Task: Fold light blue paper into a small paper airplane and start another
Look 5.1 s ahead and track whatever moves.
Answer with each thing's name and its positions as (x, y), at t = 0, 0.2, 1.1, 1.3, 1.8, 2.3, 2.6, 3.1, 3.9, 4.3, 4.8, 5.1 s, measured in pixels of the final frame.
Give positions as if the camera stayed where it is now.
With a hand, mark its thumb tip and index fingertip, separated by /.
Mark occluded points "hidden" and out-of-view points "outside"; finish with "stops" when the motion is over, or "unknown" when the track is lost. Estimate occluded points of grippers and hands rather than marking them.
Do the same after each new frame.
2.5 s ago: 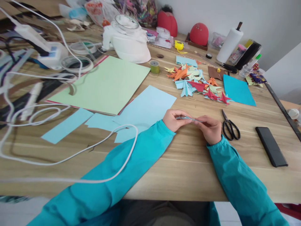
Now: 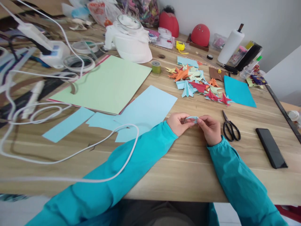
left hand: (198, 125)/(195, 121) (199, 124)/(195, 121) (198, 123)/(194, 122) (196, 121)/(193, 120) (200, 125)/(197, 114) (198, 118)/(195, 122) (195, 120)/(194, 120) (193, 121)/(195, 117) stops
right hand: (197, 120)/(197, 121) (197, 119)/(197, 121) (198, 120)/(197, 122) (197, 121)/(196, 121) (199, 120)/(197, 120) (199, 119)/(201, 115) (200, 119)/(202, 112) (199, 120)/(202, 118) (200, 120)/(203, 119) (200, 119)/(203, 119) (200, 119)/(203, 119) (200, 120)/(201, 121)

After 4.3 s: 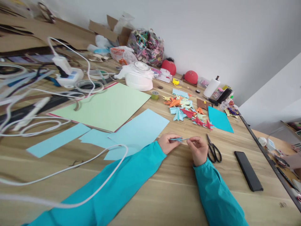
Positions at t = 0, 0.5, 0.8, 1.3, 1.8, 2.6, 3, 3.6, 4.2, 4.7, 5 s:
right hand: (188, 140)/(190, 140) (187, 141)/(190, 141) (187, 141)/(188, 142) (185, 143)/(188, 137) (184, 144)/(184, 141) (182, 146)/(183, 143) (185, 142)/(182, 144) (182, 145)/(181, 147) stops

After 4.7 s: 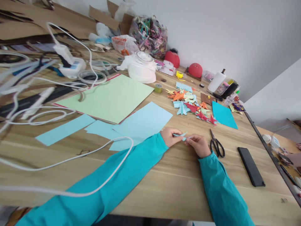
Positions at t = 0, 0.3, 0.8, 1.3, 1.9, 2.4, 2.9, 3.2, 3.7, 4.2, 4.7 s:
right hand: (186, 139)/(186, 140) (186, 140)/(186, 140) (192, 135)/(189, 136) (191, 133)/(191, 139) (189, 137)/(189, 134) (188, 137)/(188, 134) (188, 137)/(187, 134) (188, 137)/(186, 135) (188, 137)/(187, 137) (187, 138)/(187, 133) (188, 137)/(187, 138)

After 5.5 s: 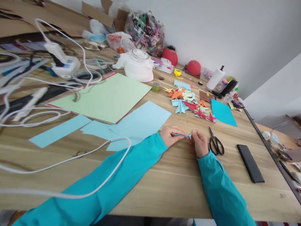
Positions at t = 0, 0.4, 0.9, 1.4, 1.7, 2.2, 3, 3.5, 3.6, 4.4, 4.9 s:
black scissors: (214, 141) (214, 141) (214, 141) (214, 141) (214, 141) (214, 141) (214, 141) (214, 141) (213, 137) (215, 146) (205, 175)
left hand: (185, 137)/(186, 135) (184, 132)/(185, 131) (184, 133)/(183, 130) (188, 139)/(188, 131) (187, 138)/(186, 128) (186, 138)/(185, 129) (186, 138)/(185, 130) (184, 137)/(184, 130) (183, 136)/(183, 129) (182, 138)/(181, 131) (184, 143)/(185, 135)
right hand: (193, 130)/(191, 137) (191, 131)/(189, 138) (186, 135)/(186, 134) (189, 134)/(189, 135) (187, 136)/(188, 135) (186, 137)/(184, 133) (187, 138)/(184, 136) (207, 133)/(205, 131) (212, 136)/(212, 134) (215, 149)/(215, 143) (211, 181)/(202, 164)

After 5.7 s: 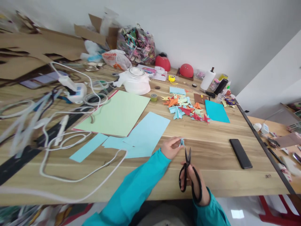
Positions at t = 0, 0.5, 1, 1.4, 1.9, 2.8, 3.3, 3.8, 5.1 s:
right hand: (189, 167)/(182, 164) (189, 164)/(182, 163) (188, 165)/(183, 177) (187, 165)/(186, 181) (188, 164)/(182, 174) (187, 165)/(182, 170) stops

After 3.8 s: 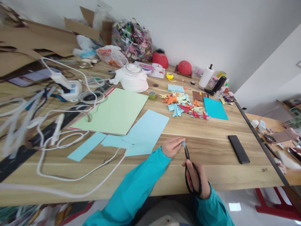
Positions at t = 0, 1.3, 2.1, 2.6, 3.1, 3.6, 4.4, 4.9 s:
black scissors: (190, 167) (191, 168) (193, 171) (186, 172) (188, 169) (189, 171) (190, 171) (194, 172)
left hand: (181, 143)/(186, 140) (181, 143)/(186, 140) (181, 142)/(184, 138) (183, 145)/(185, 139) (185, 148)/(186, 141) (183, 147)/(186, 143) (185, 149)/(187, 143) (186, 148)/(188, 143)
right hand: (188, 160)/(182, 166) (187, 161)/(182, 167) (200, 169)/(188, 160) (187, 169)/(180, 163) (188, 165)/(180, 162) (187, 167)/(180, 167) (188, 165)/(181, 166) (192, 165)/(182, 166)

